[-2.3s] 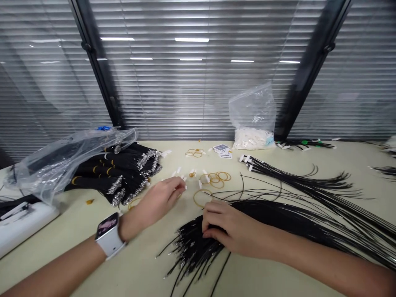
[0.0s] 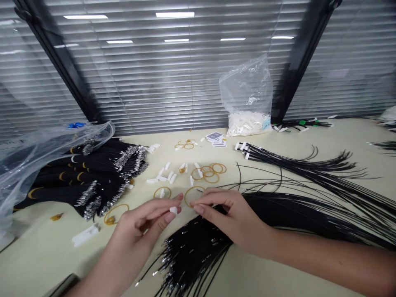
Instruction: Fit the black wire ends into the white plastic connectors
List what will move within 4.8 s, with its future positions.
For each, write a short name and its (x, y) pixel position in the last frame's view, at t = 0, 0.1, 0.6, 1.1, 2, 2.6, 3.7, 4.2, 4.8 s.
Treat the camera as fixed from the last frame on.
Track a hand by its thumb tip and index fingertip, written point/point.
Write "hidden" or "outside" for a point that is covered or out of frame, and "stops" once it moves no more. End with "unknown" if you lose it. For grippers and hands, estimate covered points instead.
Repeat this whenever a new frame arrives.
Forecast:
left hand: (176, 212)/(182, 205) (177, 208)/(180, 202) (177, 208)/(178, 200) (179, 213)/(182, 208) (181, 231)/(196, 233) (178, 213)/(180, 208) (175, 204)/(176, 201) (181, 209)/(180, 209) (179, 208)/(179, 205)
right hand: (196, 208)/(189, 213) (195, 207)/(188, 211) (194, 213)/(192, 205) (198, 209)/(194, 213) (201, 216)/(198, 220) (192, 216)/(195, 211) (204, 253)/(204, 257) (203, 206)/(199, 213) (205, 204)/(201, 209)

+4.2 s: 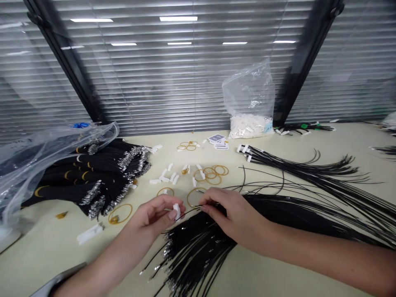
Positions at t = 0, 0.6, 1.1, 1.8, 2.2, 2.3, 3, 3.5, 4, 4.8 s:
white plastic connector: (177, 212) (177, 211) (177, 214) (187, 224) (187, 226) (187, 227) (179, 213) stops
thin black wires: (197, 207) (196, 202) (197, 208) (200, 211) (198, 219) (198, 219) (197, 204) stops
left hand: (186, 208)/(184, 209) (183, 208)/(183, 205) (185, 212)/(187, 208) (192, 221)/(195, 222) (195, 224)/(198, 223) (194, 225)/(198, 225) (186, 211)/(186, 207) stops
right hand: (206, 206)/(203, 213) (208, 205)/(205, 210) (205, 208)/(207, 218) (208, 212)/(204, 216) (205, 219)/(201, 223) (206, 220)/(201, 224) (199, 249)/(203, 243) (205, 213)/(202, 218) (208, 207)/(203, 212) (208, 211)/(204, 216)

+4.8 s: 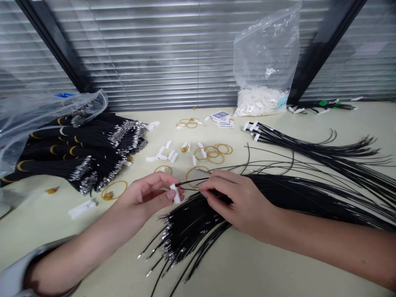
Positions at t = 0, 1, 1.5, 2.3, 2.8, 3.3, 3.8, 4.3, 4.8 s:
left hand: (183, 191)/(181, 188) (187, 194)/(184, 191) (185, 195)/(184, 191) (179, 186)/(175, 184) (180, 188)/(178, 180) (180, 189)/(178, 181) (182, 192)/(181, 192) (183, 190)/(181, 184) (184, 191)/(183, 190)
right hand: (208, 190)/(202, 195) (200, 218)/(197, 217) (197, 210)/(200, 217) (202, 191)/(202, 197) (203, 194)/(206, 203) (202, 197)/(205, 204) (205, 199)/(206, 204) (205, 203)/(204, 212) (206, 198)/(206, 204)

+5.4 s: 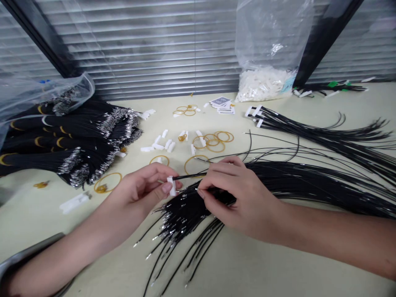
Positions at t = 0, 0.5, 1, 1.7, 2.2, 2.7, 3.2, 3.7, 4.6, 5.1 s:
left hand: (181, 183)/(180, 182) (183, 182)/(180, 181) (181, 183)/(178, 182) (183, 188)/(181, 188) (182, 186)/(182, 185) (181, 185)/(181, 185) (182, 183)/(180, 181) (185, 188)/(182, 190) (179, 181)/(179, 176) (179, 184)/(178, 177)
right hand: (206, 190)/(206, 197) (207, 192)/(208, 200) (206, 192)/(205, 199) (207, 193)/(207, 200) (209, 194)/(210, 200) (211, 195)/(211, 201) (210, 197)/(210, 204) (207, 196)/(206, 204) (201, 193)/(200, 195) (201, 192)/(202, 197)

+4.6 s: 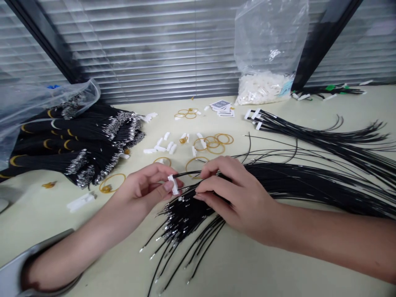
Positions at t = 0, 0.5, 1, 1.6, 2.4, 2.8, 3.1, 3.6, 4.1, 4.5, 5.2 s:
white plastic connector: (173, 185) (174, 186) (179, 189) (178, 190) (179, 191) (179, 192) (180, 192) (180, 193) (179, 191) (180, 193) (181, 195)
thin black wires: (193, 173) (193, 174) (197, 178) (196, 178) (197, 178) stops
left hand: (181, 181)/(181, 177) (181, 183)/(179, 177) (185, 188)/(185, 189) (185, 187)/(184, 188) (186, 189)/(186, 187) (188, 189)/(189, 189) (188, 192)/(186, 190) (186, 189)/(186, 190) (188, 188)/(186, 190) (188, 190)/(186, 192) (189, 192)/(187, 194)
right hand: (201, 192)/(201, 194) (202, 192)/(202, 196) (202, 193)/(203, 200) (201, 194)/(203, 203) (200, 194)/(201, 202) (199, 196)/(201, 203) (198, 197)/(200, 204) (202, 200)/(202, 206) (200, 196)/(202, 203) (199, 196)/(203, 205) (199, 199)/(201, 207)

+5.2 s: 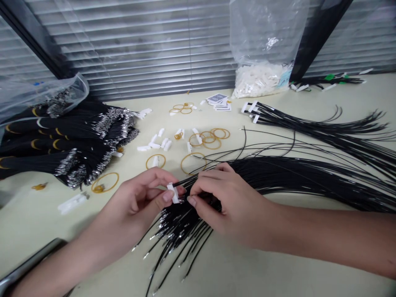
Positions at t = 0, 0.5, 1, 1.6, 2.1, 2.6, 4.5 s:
white plastic connector: (173, 193) (176, 196) (173, 189) (170, 159) (179, 82) hidden hidden
thin black wires: (192, 178) (191, 182) (191, 179) (194, 158) (221, 116) hidden hidden
left hand: (181, 191)/(180, 192) (183, 193)/(180, 189) (180, 188)/(178, 184) (163, 160)/(170, 156) (267, 150)/(238, 140) (241, 155)/(233, 168) (265, 174)/(287, 180)
right hand: (193, 197)/(195, 205) (189, 197)/(191, 203) (194, 186)/(190, 191) (196, 171)/(201, 170) (204, 120)/(207, 128) unknown

